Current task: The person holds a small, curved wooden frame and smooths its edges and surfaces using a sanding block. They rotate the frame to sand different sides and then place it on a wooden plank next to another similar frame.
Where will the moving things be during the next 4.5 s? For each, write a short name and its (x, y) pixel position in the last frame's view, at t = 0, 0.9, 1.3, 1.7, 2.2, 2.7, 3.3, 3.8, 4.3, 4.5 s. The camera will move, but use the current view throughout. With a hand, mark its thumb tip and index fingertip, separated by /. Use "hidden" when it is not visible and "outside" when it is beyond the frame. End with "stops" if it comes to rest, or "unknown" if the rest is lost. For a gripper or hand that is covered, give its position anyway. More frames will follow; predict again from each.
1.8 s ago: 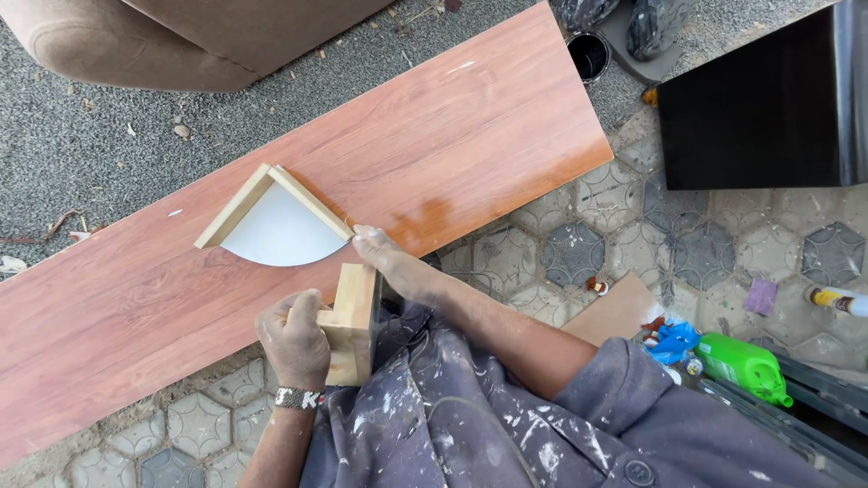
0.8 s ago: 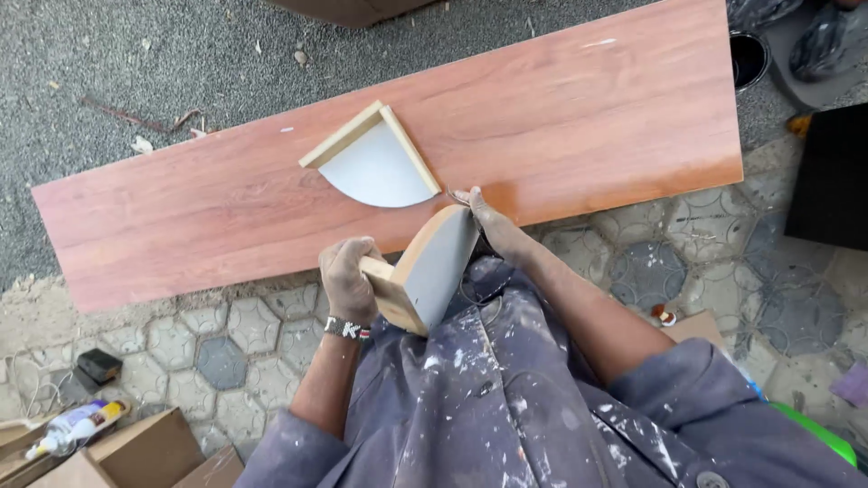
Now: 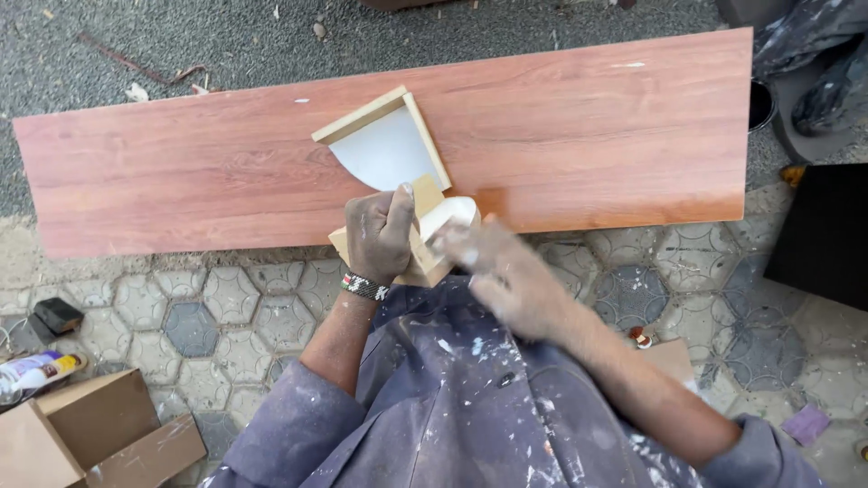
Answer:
quarter-round wooden frame with white panel: (423, 233) (422, 257) (418, 260) (411, 252) (403, 249) (414, 255) (413, 256) (415, 253) (403, 241) (403, 244)
dark sanding block: (454, 244) (460, 235) (472, 243) (468, 243) (483, 252) (472, 274) (465, 232) (460, 201) (463, 217) (454, 287)
left hand: (405, 187)/(407, 234) (396, 199)/(404, 236) (413, 215)/(404, 246) (400, 220)/(395, 239) (381, 208)/(385, 239) (408, 216)/(401, 250) (407, 216)/(402, 249) stops
right hand: (464, 281)/(430, 247) (459, 267)/(460, 204) (483, 255)/(466, 200) (478, 250)/(458, 200) (480, 233)/(462, 200) (450, 219)/(471, 227) (455, 243)/(462, 212) (465, 183)/(501, 190) (469, 213)/(471, 197) (442, 248)/(449, 229)

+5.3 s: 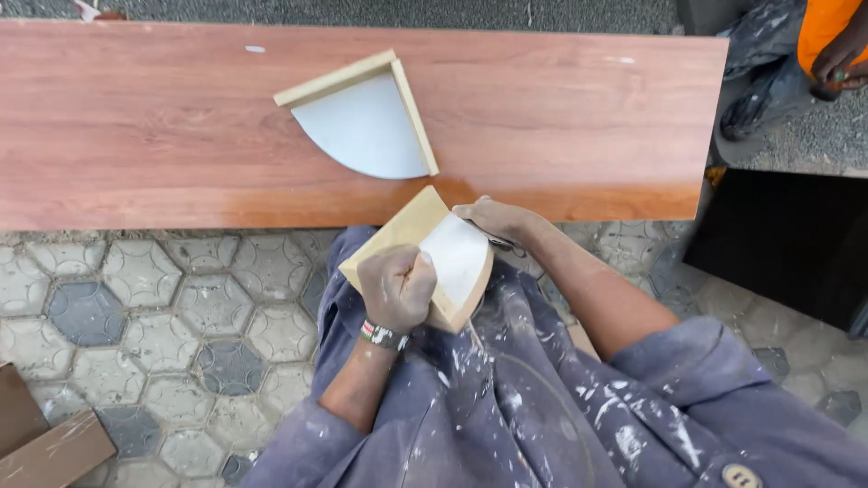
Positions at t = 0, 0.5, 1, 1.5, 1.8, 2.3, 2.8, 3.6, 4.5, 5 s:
quarter-round wooden frame with white panel: (431, 255) (434, 258) (434, 259) (430, 252) (429, 256) (420, 245) (418, 256) (422, 248) (434, 225) (442, 254)
dark sanding block: (499, 240) (493, 237) (485, 233) (475, 227) (473, 235) hidden hidden (503, 181) (493, 128) (495, 189)
left hand: (427, 253)/(412, 284) (434, 251)/(413, 278) (439, 256)/(415, 286) (407, 236)/(401, 266) (424, 236)/(415, 266) (434, 230)/(419, 257) (427, 245)/(413, 271) (441, 300)/(410, 318) (395, 209)/(381, 127) (410, 258)/(368, 176)
right hand: (448, 215)/(437, 220) (468, 227)/(466, 223) (460, 209)/(486, 194) (484, 243)/(463, 221) (492, 247)/(472, 232) (486, 276)/(457, 252) (472, 284)/(450, 277) (490, 209)/(482, 177) (473, 192)/(463, 105) (482, 167)/(496, 124)

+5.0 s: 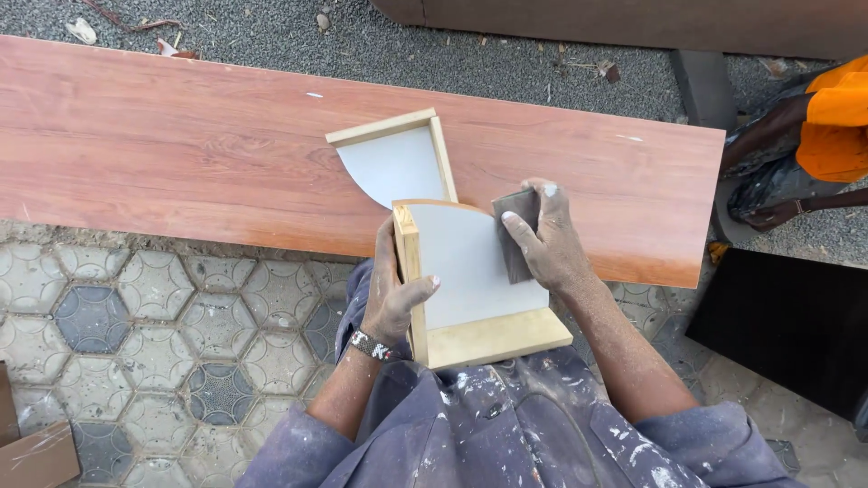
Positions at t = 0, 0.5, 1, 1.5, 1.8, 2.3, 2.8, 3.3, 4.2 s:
quarter-round wooden frame with white panel: (468, 282) (470, 305) (473, 301) (481, 313) (490, 313) (488, 305) (457, 258) (471, 273) (432, 276)
dark sanding block: (517, 233) (471, 212) (491, 214) (506, 231) (515, 240) (512, 237) (521, 205) hidden hidden
left hand: (440, 280)/(410, 207) (446, 325)/(425, 234) (444, 327)/(418, 241) (447, 345)/(426, 252) (455, 350)/(446, 256) (454, 346)/(446, 254) (432, 201)/(445, 189) (492, 183)/(462, 207) (413, 188)/(387, 225)
right hand: (508, 212)/(523, 178) (477, 191)/(475, 168) (496, 201)/(484, 204) (476, 227)/(462, 209) (505, 229)/(486, 228) (510, 223)/(491, 219) (509, 143)/(490, 164) (518, 263)/(516, 244) (478, 289)/(477, 274)

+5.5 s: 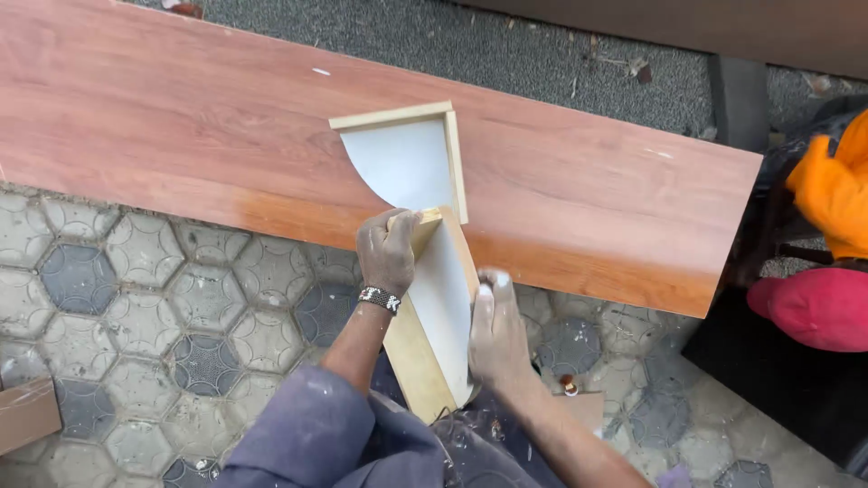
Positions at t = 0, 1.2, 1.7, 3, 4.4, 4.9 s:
quarter-round wooden frame with white panel: (431, 309) (436, 313) (462, 319) (448, 316) (392, 206) (366, 224)
dark sanding block: hidden hidden (495, 213) (522, 365) (391, 341) (411, 301)
left hand: (416, 216)/(419, 226) (417, 218)/(414, 241) (475, 224)/(469, 242) (450, 217)/(440, 233) (391, 280)/(406, 285) (388, 293)/(391, 298)
right hand: (485, 284)/(474, 268) (485, 285)/(481, 278) (485, 160)/(487, 178) (470, 312)/(483, 287) (406, 276)/(422, 273) (414, 258)/(420, 259)

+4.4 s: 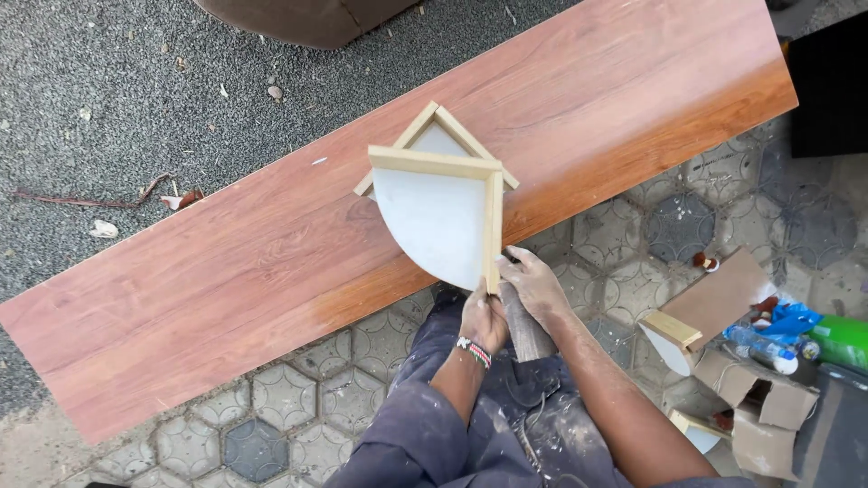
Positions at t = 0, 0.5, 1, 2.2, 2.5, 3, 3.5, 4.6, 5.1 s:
quarter-round wooden frame with white panel: (441, 214) (432, 243) (428, 174) hidden hidden hidden hidden (395, 133) (395, 133)
dark sanding block: (525, 320) (516, 277) (494, 262) (669, 398) (678, 414) (642, 379) (607, 395) (381, 302) (397, 255)
quarter-round wooden frame with white panel: (670, 340) (670, 340) (670, 340) (670, 340) (670, 340) (655, 342) (651, 329) (404, 186) (403, 146)
quarter-round wooden frame with white panel: (697, 431) (697, 431) (697, 431) (697, 431) (697, 431) (685, 417) (711, 400) (422, 229) (404, 200)
left hand: (484, 273)/(500, 268) (490, 286)/(495, 289) (503, 269)/(499, 265) (667, 390)/(666, 393) (690, 403)/(682, 406) (660, 360)/(648, 358) (632, 377)/(625, 373) (395, 265)/(395, 241) (402, 200)/(389, 208)
right hand: (497, 258)/(507, 248) (492, 240)/(495, 238) (507, 208)/(490, 228) (670, 395)/(667, 386) (664, 412)/(665, 414) (661, 414)/(662, 417) (700, 380)/(701, 381) (413, 181)/(425, 185) (437, 180)/(461, 142)

